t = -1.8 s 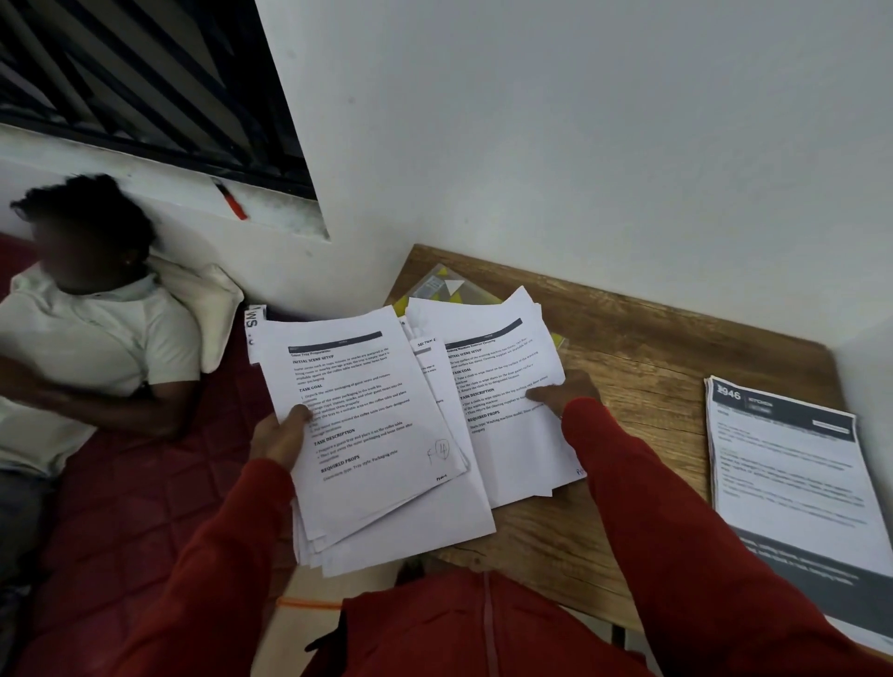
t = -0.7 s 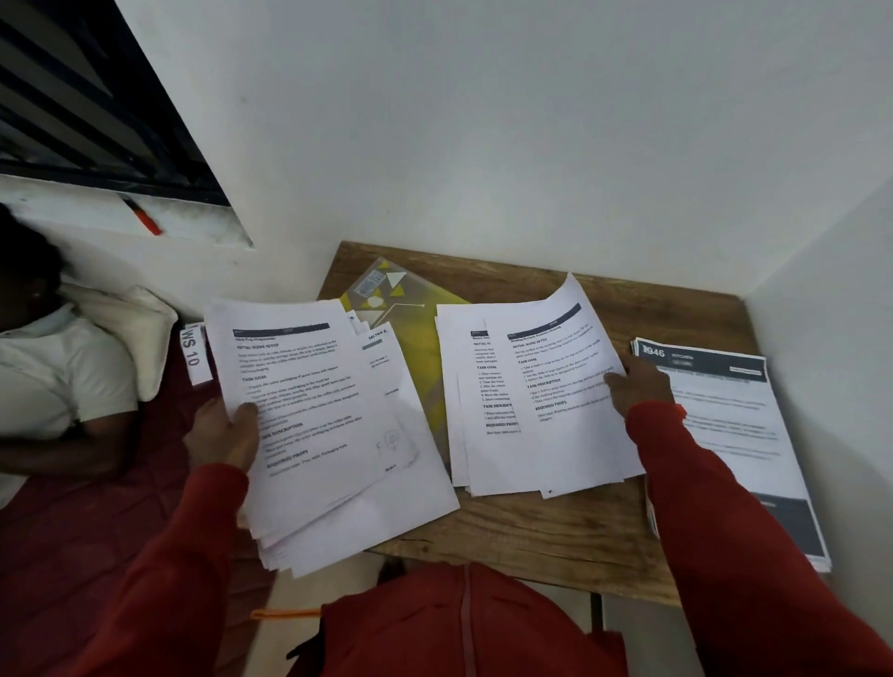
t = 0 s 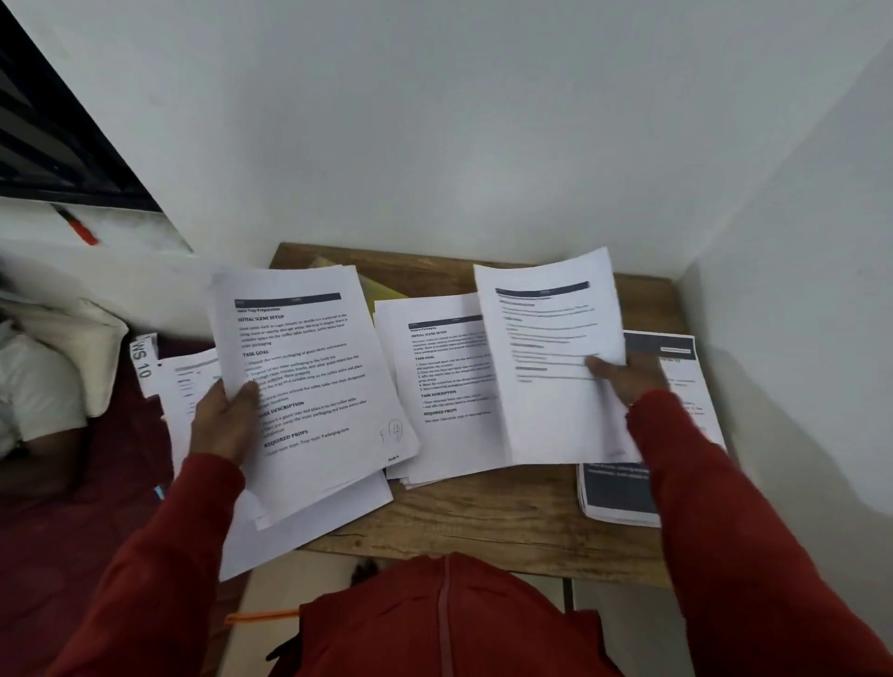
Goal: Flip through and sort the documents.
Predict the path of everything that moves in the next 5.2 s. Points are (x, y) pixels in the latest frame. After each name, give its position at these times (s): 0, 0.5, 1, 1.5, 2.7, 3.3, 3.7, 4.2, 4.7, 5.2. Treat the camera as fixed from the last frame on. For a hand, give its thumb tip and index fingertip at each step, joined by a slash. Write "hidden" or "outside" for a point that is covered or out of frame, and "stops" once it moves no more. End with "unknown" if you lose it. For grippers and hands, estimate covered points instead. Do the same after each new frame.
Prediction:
stack of printed sheets with dark header bars: (554, 360) (460, 391) (545, 341) (638, 300) (439, 391) (468, 368) (667, 328) (648, 302) (505, 356) (674, 290)
thin bunch of printed sheets with dark header bars: (310, 388) (316, 407) (308, 400) (326, 379) (313, 408) (323, 401) (329, 375) (387, 373) (375, 342) (382, 350)
left hand: (250, 385)/(252, 377) (266, 403)/(265, 394) (254, 398)/(252, 390) (270, 381)/(267, 374) (264, 402)/(261, 397) (273, 401)/(259, 385) (284, 377)/(262, 366) (349, 366)/(321, 352) (376, 343)/(366, 338) (339, 347)/(332, 342)
right hand: (583, 363)/(595, 360) (495, 378)/(516, 372) (586, 347)/(609, 322) (648, 327)/(663, 314) (486, 372)/(492, 360) (515, 359)/(524, 340) (688, 348)/(709, 329) (656, 344)/(662, 323) (551, 345)/(562, 326) (685, 334)/(694, 306)

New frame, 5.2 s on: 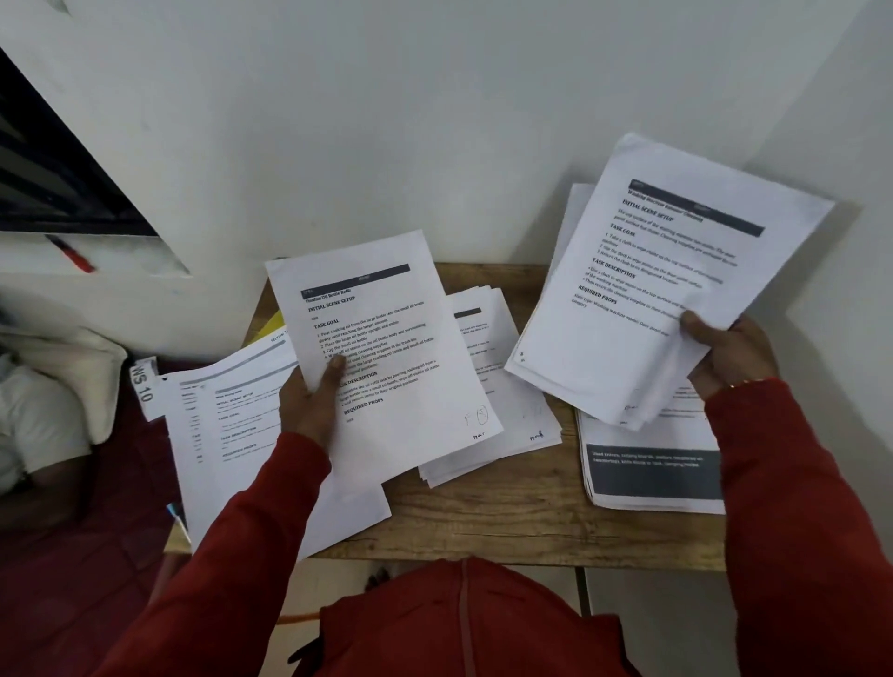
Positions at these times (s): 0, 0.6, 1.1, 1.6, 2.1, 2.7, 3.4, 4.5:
stack of printed sheets with dark header bars: (663, 279) (578, 287) (505, 369) (471, 385) (478, 384) (506, 278) (503, 318) (508, 416)
thin bunch of printed sheets with dark header bars: (384, 356) (440, 386) hidden hidden hidden hidden hidden hidden
left hand: (341, 355)/(334, 351) (409, 372)/(404, 361) (430, 363)/(423, 365) (429, 379)/(404, 364) (439, 373)/(389, 341) (440, 315)/(424, 285) (458, 334)/(432, 316) (445, 398)/(445, 382)
right hand: (676, 321)/(683, 293) (588, 321)/(570, 284) (545, 359)/(544, 340) (511, 379)/(525, 345) (502, 380)/(527, 349) (553, 304)/(569, 271) (541, 331)/(568, 299) (556, 410)/(566, 391)

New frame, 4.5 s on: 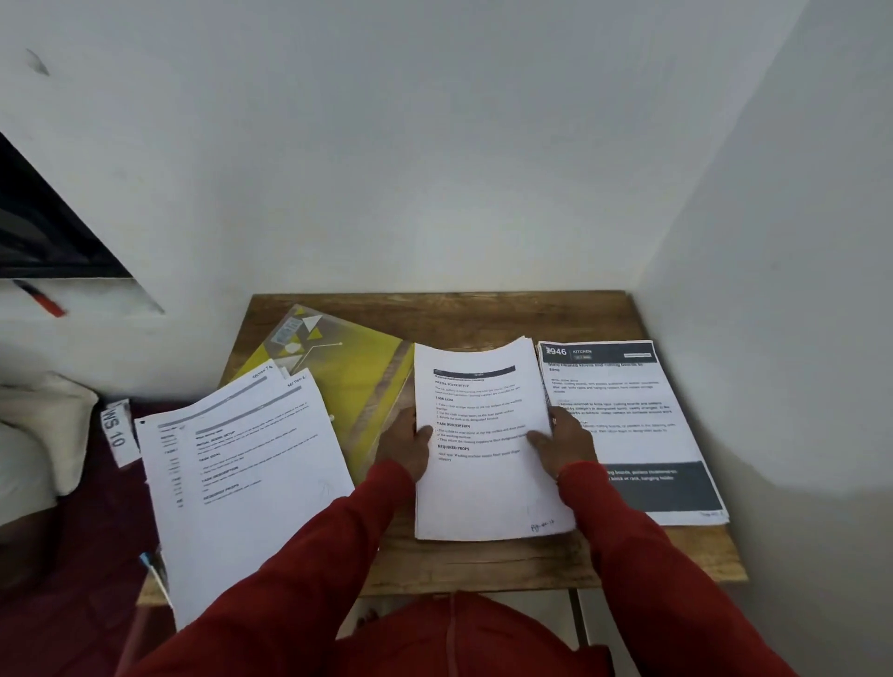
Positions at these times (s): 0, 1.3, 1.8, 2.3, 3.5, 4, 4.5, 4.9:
stack of printed sheets with dark header bars: (486, 440) (436, 524) stops
stack of hand-numbered sheets with grey header bars: (248, 482) (267, 491) (262, 486) (271, 365) (349, 369) (411, 357) (398, 387) (414, 355)
left hand: (425, 426)/(425, 410) (231, 468)/(220, 454) (203, 495)/(164, 468) (205, 404)/(182, 384) (283, 372)/(298, 367) (311, 377)/(321, 373) (305, 385)/(320, 383) (277, 373)/(300, 369)
right hand: (533, 432)/(542, 412) (373, 443)/(366, 423) (325, 470)/(326, 457) (342, 368)/(365, 328) (580, 309)/(575, 318) (509, 343)/(508, 343) (464, 376)/(467, 366) (530, 343)/(529, 345)

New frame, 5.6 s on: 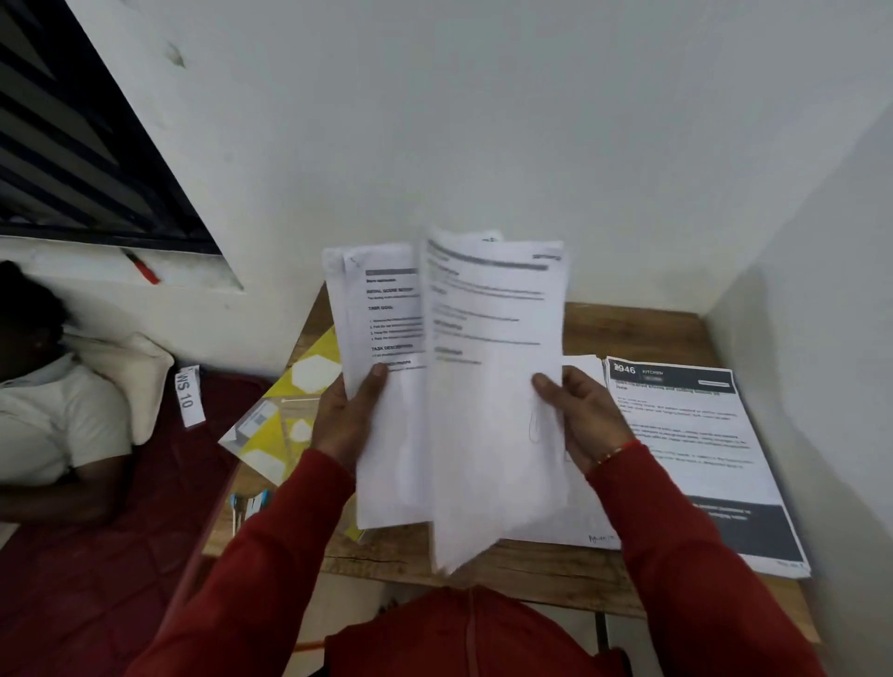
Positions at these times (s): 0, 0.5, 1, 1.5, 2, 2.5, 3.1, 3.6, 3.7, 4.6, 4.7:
stack of hand-numbered sheets with grey header bars: (467, 391) (473, 371) (480, 360) (479, 354) (477, 361) (416, 367) (461, 383) (394, 328) (379, 331) (466, 396) (472, 381)
left hand: (387, 374)/(387, 369) (377, 358)/(345, 326) (382, 346)/(366, 314) (387, 350)/(395, 347) (387, 349)/(392, 348) (338, 345)/(346, 335) (380, 360)/(385, 355) (316, 343)/(323, 323) (309, 339)/(317, 319) (391, 372)/(397, 368) (388, 369)/(394, 365)
right hand: (533, 382)/(537, 375) (537, 374)/(557, 366) (539, 378)/(548, 365) (542, 371)/(554, 362) (545, 369)/(555, 357) (702, 374)/(693, 381) (531, 378)/(525, 380) (588, 372)/(582, 373) (588, 375)/(581, 375) (529, 362)/(529, 363) (543, 356)/(536, 358)

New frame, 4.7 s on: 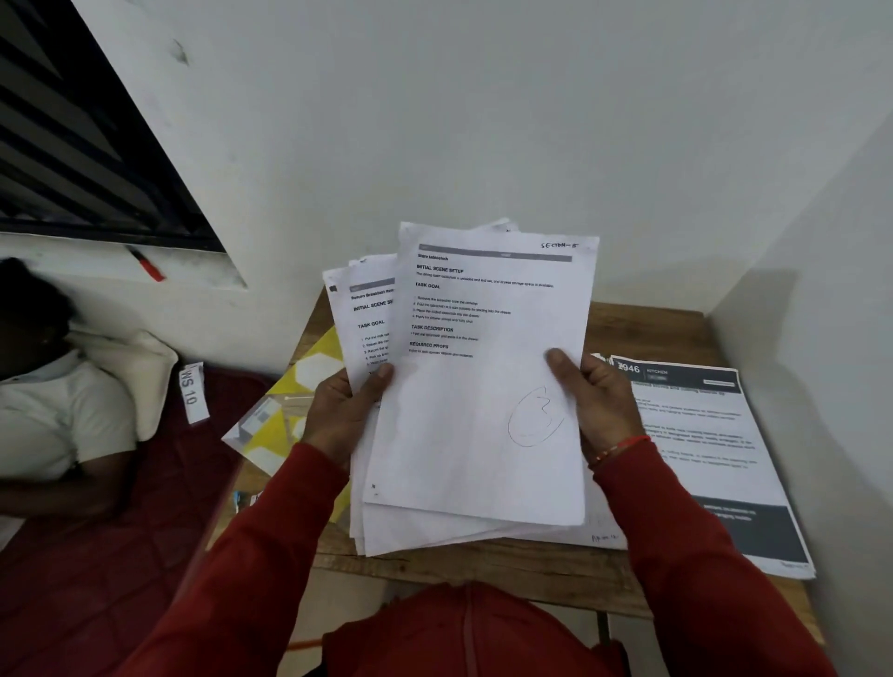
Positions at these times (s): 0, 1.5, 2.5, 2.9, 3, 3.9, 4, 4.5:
stack of hand-numbered sheets with grey header bars: (474, 380) (469, 396) (474, 374) (475, 389) (465, 389) (457, 371) (477, 385) (464, 406)
left hand: (390, 367)/(397, 363) (405, 361)/(408, 358) (410, 352)/(409, 340) (412, 365)/(413, 354) (410, 363)/(408, 352) (389, 338)/(390, 316) (406, 348)/(412, 330) (401, 371)/(400, 354)
right hand: (546, 355)/(539, 357) (535, 359)/(537, 353) (558, 355)/(548, 349) (558, 337)/(533, 351) (555, 333)/(540, 345) (624, 359)/(618, 354) (574, 365)/(562, 362) (550, 357)/(541, 357)

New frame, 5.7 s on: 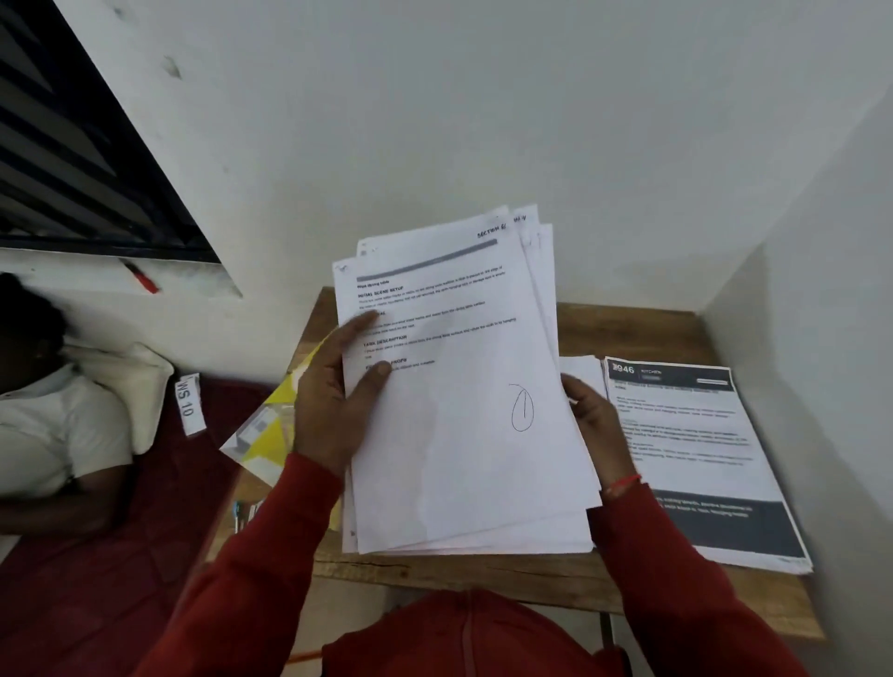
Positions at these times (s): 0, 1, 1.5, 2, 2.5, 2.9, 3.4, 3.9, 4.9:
stack of hand-numbered sheets with grey header bars: (458, 380) (366, 392) (336, 386) (356, 389) (363, 381) (362, 376) (352, 362) (374, 364) (434, 400)
left hand: (389, 367)/(357, 312) (325, 412)/(284, 379) (313, 401)/(299, 384) (331, 392)/(317, 381) (310, 389)/(298, 373) (297, 360)/(300, 360) (285, 375)/(294, 367) (290, 378)/(284, 370) (346, 402)/(366, 408)
right hand: (537, 413)/(530, 386) (415, 394)/(436, 349) (307, 398)/(304, 319) (393, 347)/(435, 299) (422, 364)/(426, 339) (418, 372)/(432, 340) (432, 383)/(442, 363) (452, 366)/(459, 342) (467, 445)/(481, 433)

